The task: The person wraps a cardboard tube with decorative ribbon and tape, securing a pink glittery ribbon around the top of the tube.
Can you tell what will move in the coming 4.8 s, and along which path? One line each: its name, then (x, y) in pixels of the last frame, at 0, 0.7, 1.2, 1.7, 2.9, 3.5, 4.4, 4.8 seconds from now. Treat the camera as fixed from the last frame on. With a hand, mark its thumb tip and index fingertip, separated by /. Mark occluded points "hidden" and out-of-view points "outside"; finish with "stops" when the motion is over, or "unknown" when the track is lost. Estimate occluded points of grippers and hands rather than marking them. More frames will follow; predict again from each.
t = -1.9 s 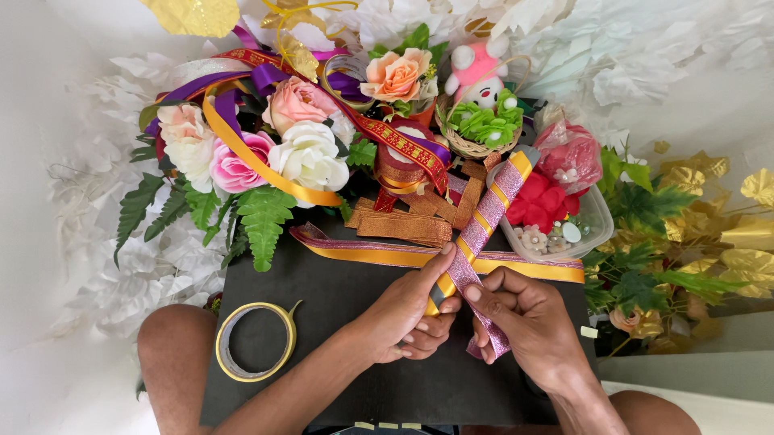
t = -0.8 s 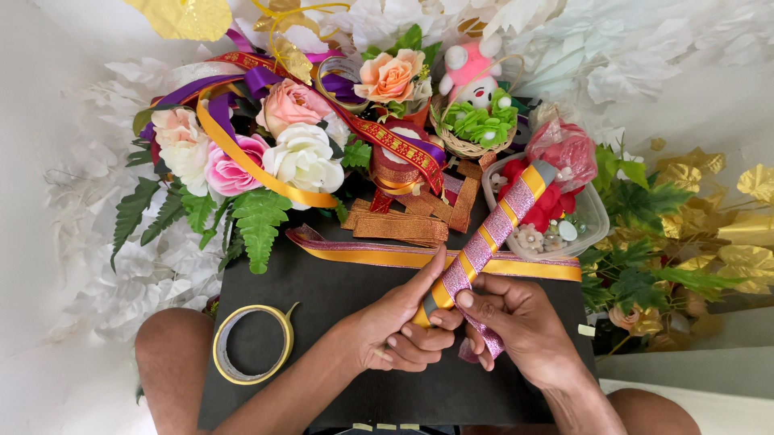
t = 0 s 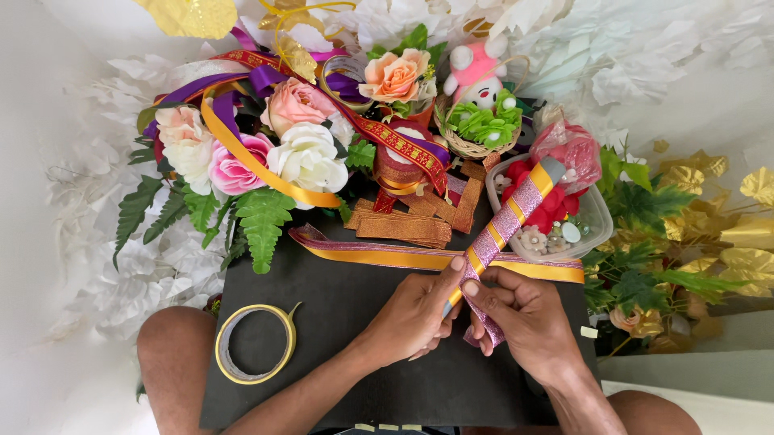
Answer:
ribbon-wrapped tube: (496, 238) (480, 221) (479, 224) (484, 228) (485, 252) (497, 238) (481, 222) (483, 222)
left hand: (463, 256)/(444, 318) (444, 238)/(437, 304) (446, 237)/(440, 306) (438, 235)/(441, 312) (451, 247)/(448, 330) (460, 258)/(454, 322) (446, 241)/(439, 306) (446, 239)/(441, 307)
right hand: (469, 285)/(458, 291) (468, 291)/(464, 309) (467, 290)/(462, 304) (466, 292)/(468, 298) (467, 300)/(454, 291) (470, 287)/(459, 283) (467, 289)/(460, 306) (467, 288)/(461, 306)

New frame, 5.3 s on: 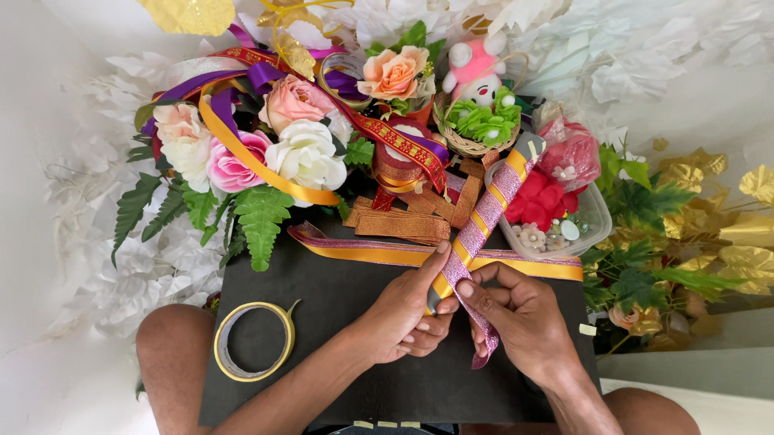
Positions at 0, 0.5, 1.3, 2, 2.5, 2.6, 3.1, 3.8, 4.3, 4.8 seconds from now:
ribbon-wrapped tube: (483, 222) (486, 230) (490, 245) (495, 231) (482, 216) (482, 216) (485, 221) (495, 234) (499, 228) (491, 217)
left hand: (448, 237)/(441, 307) (451, 244)/(438, 314) (454, 247)/(467, 308) (459, 256)/(437, 312) (442, 236)/(436, 301) (444, 236)/(437, 300) (436, 232)/(439, 306) (446, 243)/(447, 323) (459, 260)/(442, 308) (454, 255)/(438, 304)
right hand: (464, 287)/(466, 295) (464, 291)/(468, 285) (467, 293)/(456, 293) (465, 287)/(455, 284) (462, 290)/(455, 302) (461, 289)/(457, 302) (461, 291)/(466, 293) (464, 300)/(450, 288) (468, 287)/(458, 282) (466, 288)/(461, 292)

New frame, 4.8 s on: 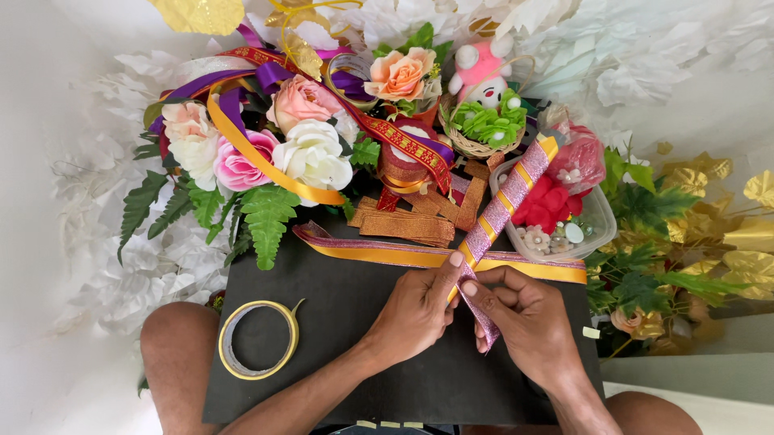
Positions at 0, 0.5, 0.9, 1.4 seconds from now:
left hand: (459, 256)/(442, 305) (435, 236)/(441, 300) (434, 232)/(443, 301) (445, 237)/(445, 311)

